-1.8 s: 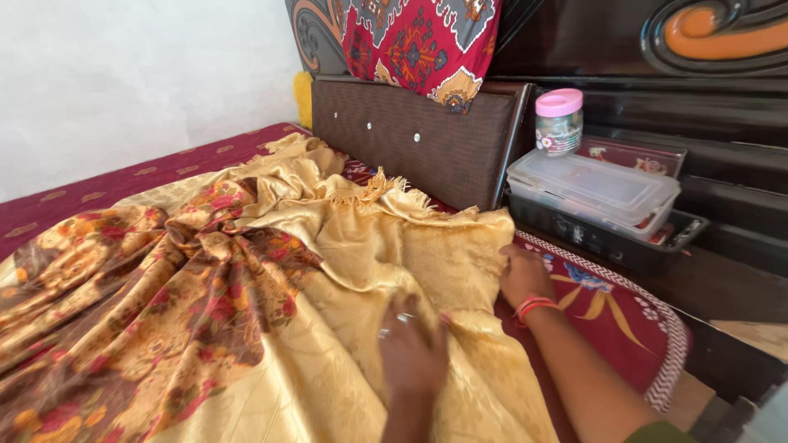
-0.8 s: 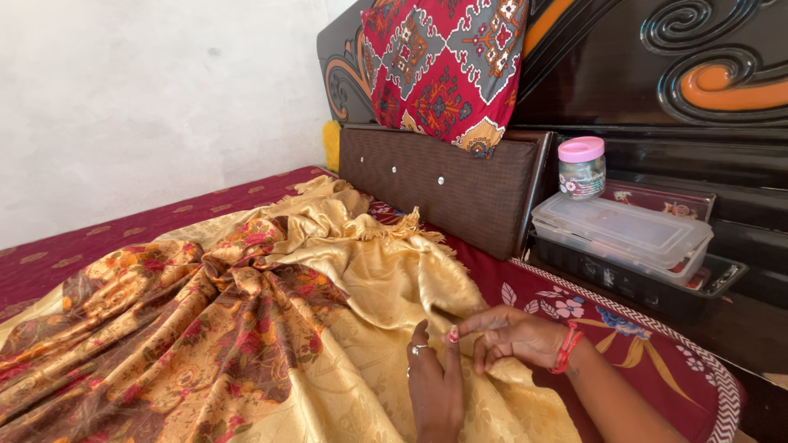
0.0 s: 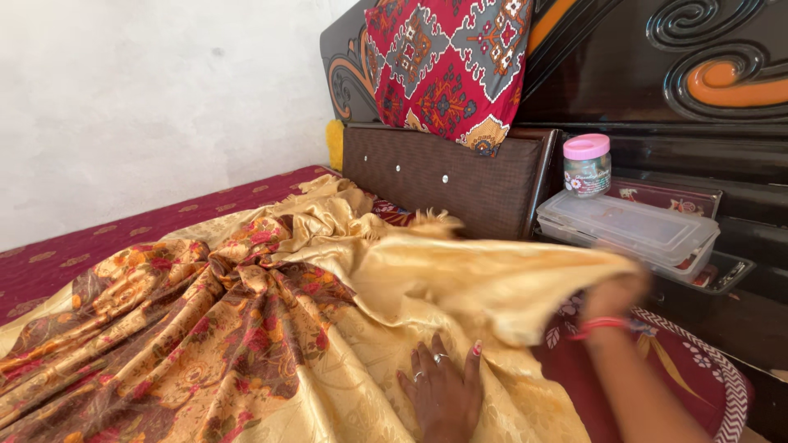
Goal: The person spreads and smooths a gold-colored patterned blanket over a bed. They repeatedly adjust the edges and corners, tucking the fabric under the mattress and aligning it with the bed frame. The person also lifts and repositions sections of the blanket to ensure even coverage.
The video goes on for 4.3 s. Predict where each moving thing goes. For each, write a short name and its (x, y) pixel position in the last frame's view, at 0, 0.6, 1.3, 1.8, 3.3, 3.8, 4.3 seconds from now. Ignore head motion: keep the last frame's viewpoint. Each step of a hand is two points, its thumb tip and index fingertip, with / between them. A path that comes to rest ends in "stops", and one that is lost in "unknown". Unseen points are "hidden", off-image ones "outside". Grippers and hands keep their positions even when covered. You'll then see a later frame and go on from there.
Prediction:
gold floral blanket: (295, 332) (291, 334) (263, 386) (278, 353) (313, 334) (303, 347) (320, 333)
left hand: (475, 346)/(430, 337) (478, 350)/(435, 340) (276, 439)/(232, 418) (219, 408)/(184, 392) (283, 347)/(255, 333) (313, 356)/(279, 342) (338, 341)/(305, 324)
right hand: (587, 272)/(583, 256) (545, 273)/(557, 254) (541, 294)/(541, 266) (567, 286)/(564, 266) (572, 299)/(565, 279) (564, 298)/(557, 282) (562, 300)/(555, 285)

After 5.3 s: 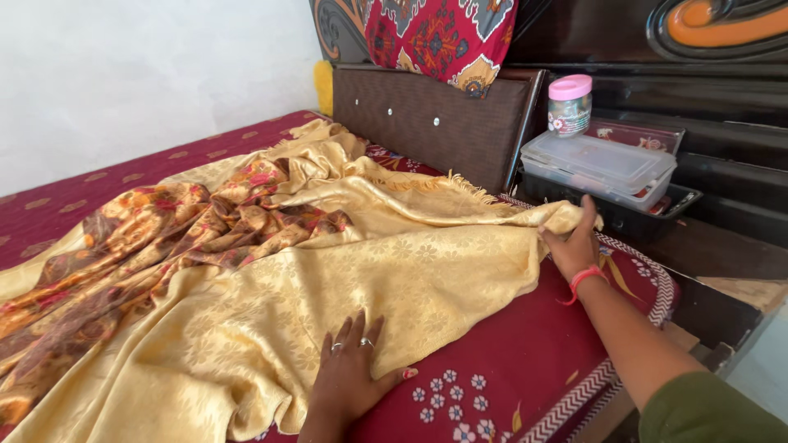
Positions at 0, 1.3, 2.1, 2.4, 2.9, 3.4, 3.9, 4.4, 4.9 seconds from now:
gold floral blanket: (265, 277) (246, 274) (278, 280) (304, 276) (303, 280) (297, 282) (291, 282) (284, 284) (281, 276)
left hand: (411, 373)/(377, 316) (366, 332)/(368, 320) (388, 354)/(381, 314) (387, 361)/(378, 324) (383, 362)/(375, 331) (374, 367)/(367, 335) (372, 367)/(366, 333) (365, 369)/(362, 335) (366, 374)/(367, 335)
right hand: (540, 229)/(587, 194) (587, 242)/(577, 215) (537, 209)/(527, 206) (512, 213)/(512, 211) (535, 193)/(533, 189) (508, 236)/(511, 210) (567, 231)/(571, 226) (575, 253)/(590, 232) (651, 235)/(653, 229)

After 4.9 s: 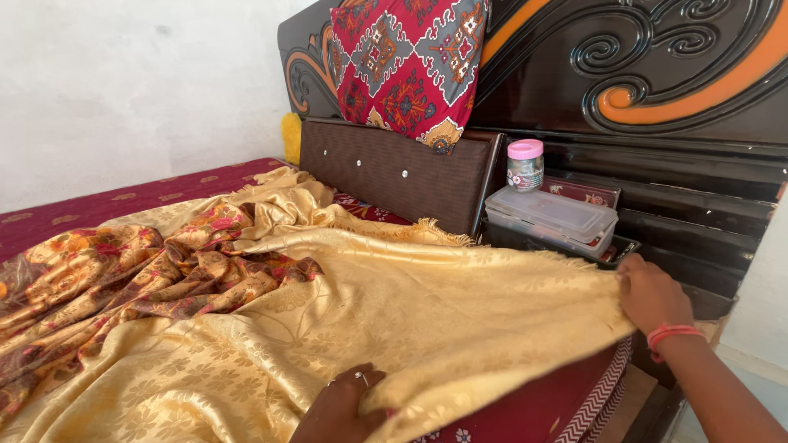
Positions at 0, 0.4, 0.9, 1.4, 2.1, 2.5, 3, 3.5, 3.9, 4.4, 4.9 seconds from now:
gold floral blanket: (289, 314) (298, 325) (303, 321) (308, 336) (306, 326) (301, 331) (297, 335) (288, 345) (300, 337) (296, 320) (300, 320)
left hand: (389, 416)/(383, 375) (376, 410)/(382, 376) (376, 398)/(385, 374) (402, 406)/(386, 366) (364, 367)/(329, 345) (365, 365)/(329, 344) (363, 368)/(326, 347) (369, 371)/(329, 348) (367, 362)/(331, 343) (350, 340)/(319, 333) (347, 337)/(324, 330)
right hand: (626, 279)/(625, 274) (565, 257)/(563, 253) (473, 253)/(468, 253) (473, 258)/(472, 246) (375, 323)/(377, 322) (373, 318)/(375, 318) (367, 319)/(371, 319) (369, 324)/(371, 322) (367, 322)/(368, 320) (344, 315)/(346, 313) (342, 313)/(347, 308)

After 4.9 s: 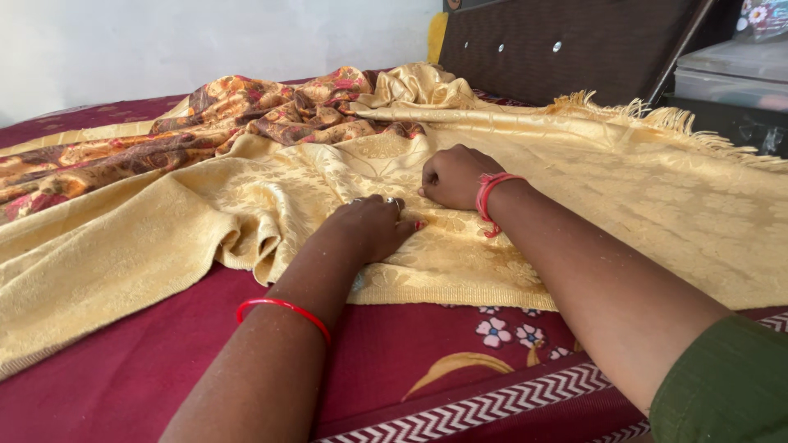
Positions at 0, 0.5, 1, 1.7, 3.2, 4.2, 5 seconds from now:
gold floral blanket: (369, 191) (370, 190) (364, 183) (360, 174) (398, 167) (391, 174) (390, 174)
left hand: (420, 222)/(399, 212) (418, 216)/(391, 207) (406, 223)/(374, 225) (417, 217)/(385, 217) (428, 265)/(397, 254) (406, 274)/(388, 270) (415, 278)/(401, 276)
right hand: (423, 194)/(432, 192) (426, 193)/(435, 190) (429, 188)/(433, 182) (447, 184)/(444, 183) (566, 230)/(568, 218) (663, 231)/(667, 224) (677, 245)/(658, 227)

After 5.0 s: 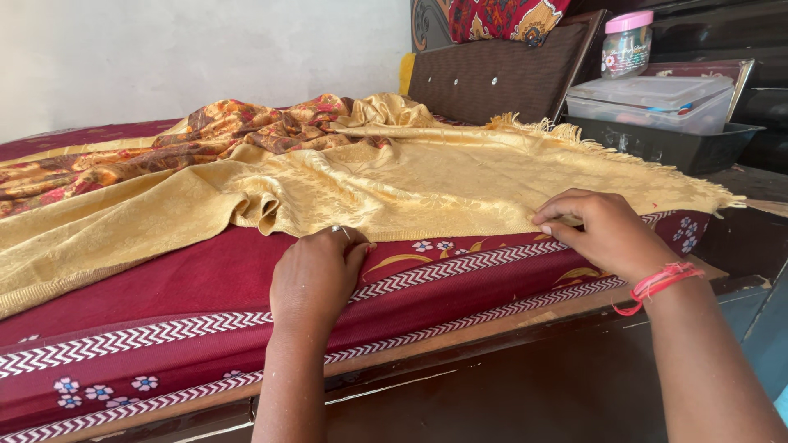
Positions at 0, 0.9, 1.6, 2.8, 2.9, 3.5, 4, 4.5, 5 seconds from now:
gold floral blanket: (351, 178) (351, 177) (351, 186) (357, 197) (362, 200) (367, 202) (368, 205) (368, 208) (374, 209)
left hand: (364, 244)/(357, 248) (373, 248)/(355, 246) (390, 277)/(372, 246) (394, 291)/(383, 278) (400, 300)/(379, 281) (371, 299)/(370, 284) (387, 316)/(376, 284) (365, 333)/(386, 291) (430, 349)/(389, 287)
right hand: (547, 230)/(536, 219) (549, 221)/(548, 218) (572, 267)/(567, 232) (718, 226)/(696, 212) (718, 240)/(694, 217) (746, 235)/(729, 224) (732, 261)/(713, 235) (737, 273)/(715, 253) (758, 233)/(750, 226)

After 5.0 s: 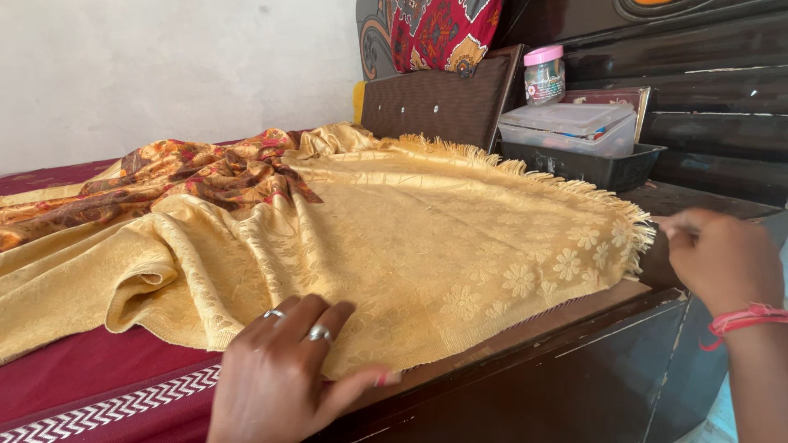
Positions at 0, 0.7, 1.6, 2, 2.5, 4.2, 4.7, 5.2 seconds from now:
gold floral blanket: (320, 240) (318, 237) (299, 242) (258, 241) (264, 251) (308, 268) (266, 277) (260, 271)
left hand: (382, 375)/(340, 316) (391, 355)/(375, 286) (214, 289)/(160, 275) (202, 289)/(185, 299) (74, 295)/(32, 272) unknown
right hand: (677, 236)/(671, 229) (604, 240)/(623, 216) (363, 311)/(367, 284) (284, 336)/(289, 297) (283, 305)/(297, 307) (278, 318)/(293, 323) (269, 315)/(281, 322) (274, 333)/(271, 327)

